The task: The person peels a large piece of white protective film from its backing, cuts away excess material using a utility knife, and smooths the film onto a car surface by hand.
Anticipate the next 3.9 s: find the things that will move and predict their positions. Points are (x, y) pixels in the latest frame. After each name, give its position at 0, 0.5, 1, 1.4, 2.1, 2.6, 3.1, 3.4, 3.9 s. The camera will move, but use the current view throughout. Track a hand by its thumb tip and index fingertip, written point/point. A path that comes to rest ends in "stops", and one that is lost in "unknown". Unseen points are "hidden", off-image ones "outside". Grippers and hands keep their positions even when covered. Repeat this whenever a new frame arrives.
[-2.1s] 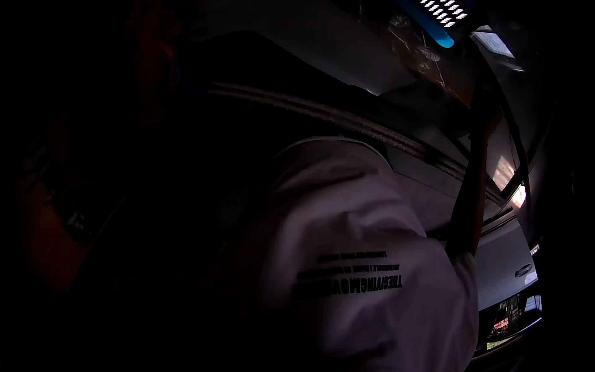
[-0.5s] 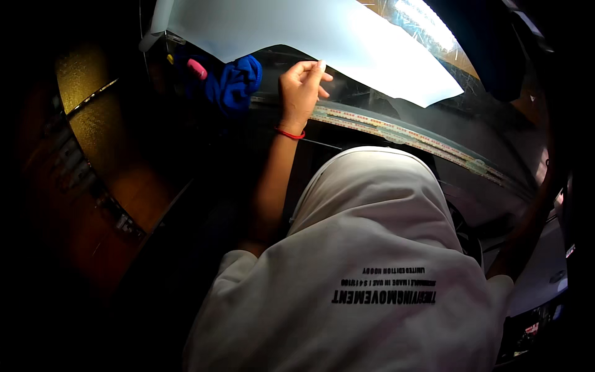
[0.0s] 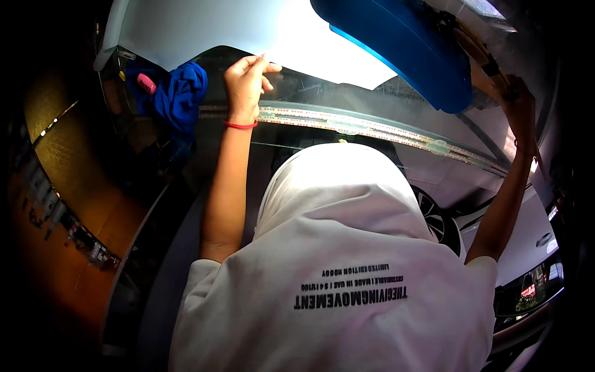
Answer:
white protective film sheet: (256, 28) (256, 20) (312, 27) (278, 24) (275, 28) (275, 30) (260, 37) (263, 42) (258, 37)
blue LED work lamp: (407, 51) (439, 9) (429, 13) (426, 10) (408, 3) (417, 4) hidden hidden hidden
red utility knife: hidden hidden hidden hidden hidden hidden (418, 60) (409, 79) (400, 80)
left hand: (266, 55)/(270, 61) (250, 49)/(261, 55) (294, 57)/(305, 63) (291, 57)/(301, 63) (295, 59)/(302, 66) (295, 57)/(300, 65) (284, 63)/(295, 65) (286, 63)/(300, 51) (278, 57)/(293, 45)
right hand: (495, 84)/(502, 79) (490, 67)/(498, 64) (474, 50)/(483, 48) (479, 47)/(483, 40) (472, 41)/(478, 33) (478, 39)/(485, 30) (388, 69)/(386, 58) (384, 70)/(376, 76) (379, 67)/(365, 76)

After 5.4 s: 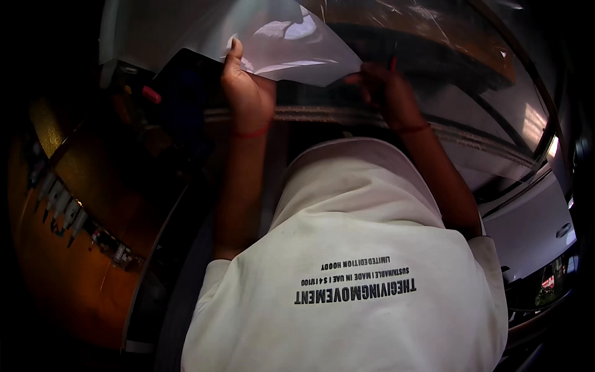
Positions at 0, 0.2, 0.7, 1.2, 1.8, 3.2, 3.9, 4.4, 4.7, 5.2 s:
white protective film sheet: (246, 33) (245, 33) (244, 35) (251, 40) (241, 38) (255, 29) (285, 30) (301, 24) (311, 22) (327, 17)
blue LED work lamp: hidden hidden hidden hidden hidden (397, 25) (429, 11) (443, 14) (425, 17) (428, 4)
red utility knife: (393, 62) (391, 62) (389, 63) (402, 71) (388, 62) hidden hidden hidden hidden hidden
left hand: (233, 40)/(253, 23) (228, 42)/(246, 26) (225, 43)/(240, 23) (218, 37)/(235, 19) (208, 41)/(225, 20) (246, 33)/(263, 14) (284, 38)/(296, 28) (269, 58)/(267, 46) (293, 52)/(284, 39) (318, 26)/(285, 8)
right hand: (369, 64)/(358, 72) (368, 61)/(355, 74) (363, 66)/(351, 71) (372, 65)/(360, 72) (360, 66)/(350, 68) (478, 18)/(475, 2) (466, 20)/(470, 10) (479, 28)/(480, 13) (472, 28)/(481, 15) (477, 25)/(481, 15)

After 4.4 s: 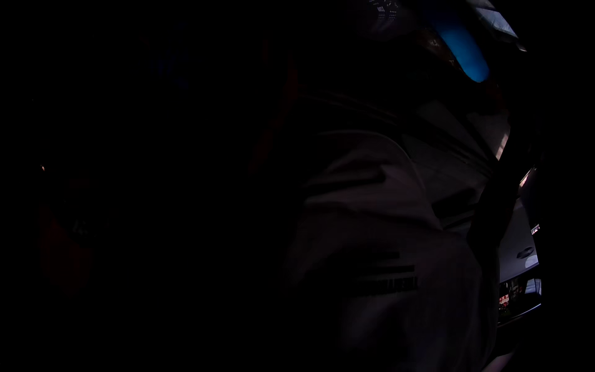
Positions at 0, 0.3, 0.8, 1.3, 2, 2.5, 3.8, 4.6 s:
white protective film sheet: (335, 10) (346, 10) (363, 11) (366, 13) (365, 10) (357, 18) (321, 3) (343, 21)
blue LED work lamp: (460, 42) (443, 40) (450, 30) (442, 27) (435, 26) (422, 27) (443, 33) (440, 43)
left hand: (290, 33)/(288, 21) (315, 34)/(310, 19) (349, 17)/outside (348, 18)/outside (345, 15)/outside (345, 19)/outside (371, 74)/(375, 46) (374, 73)/(380, 44)
right hand: (491, 63)/(496, 52) (485, 62)/(496, 53) (492, 61)/(497, 54) (486, 64)/(493, 59) (487, 65)/(494, 61) (482, 69)/(492, 67) (485, 63)/(493, 65) (489, 64)/(499, 67)

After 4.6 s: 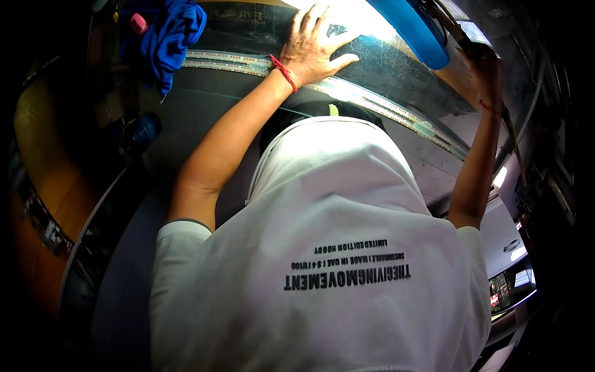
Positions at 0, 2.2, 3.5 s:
white protective film sheet: (330, 11) outside outside
blue LED work lamp: (415, 32) outside (442, 21)
red utility knife: hidden (460, 25) (367, 55)
left hand: (356, 59)/(362, 32) (354, 55)/(353, 22) (350, 58)/(339, 20)
right hand: (460, 49)/(469, 52) (463, 34)/(470, 29) (382, 51)/(378, 25)

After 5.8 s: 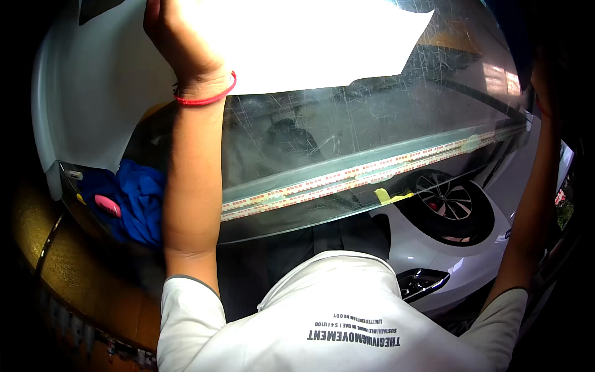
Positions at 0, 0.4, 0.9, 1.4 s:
white protective film sheet: (256, 42) (260, 51) (275, 50) (265, 56)
blue LED work lamp: (516, 37) (485, 163) (461, 154) (445, 186)
right hand: (532, 49)/(528, 33) (523, 97)/(523, 82) (520, 105)/(520, 90) (521, 127)/(522, 105)

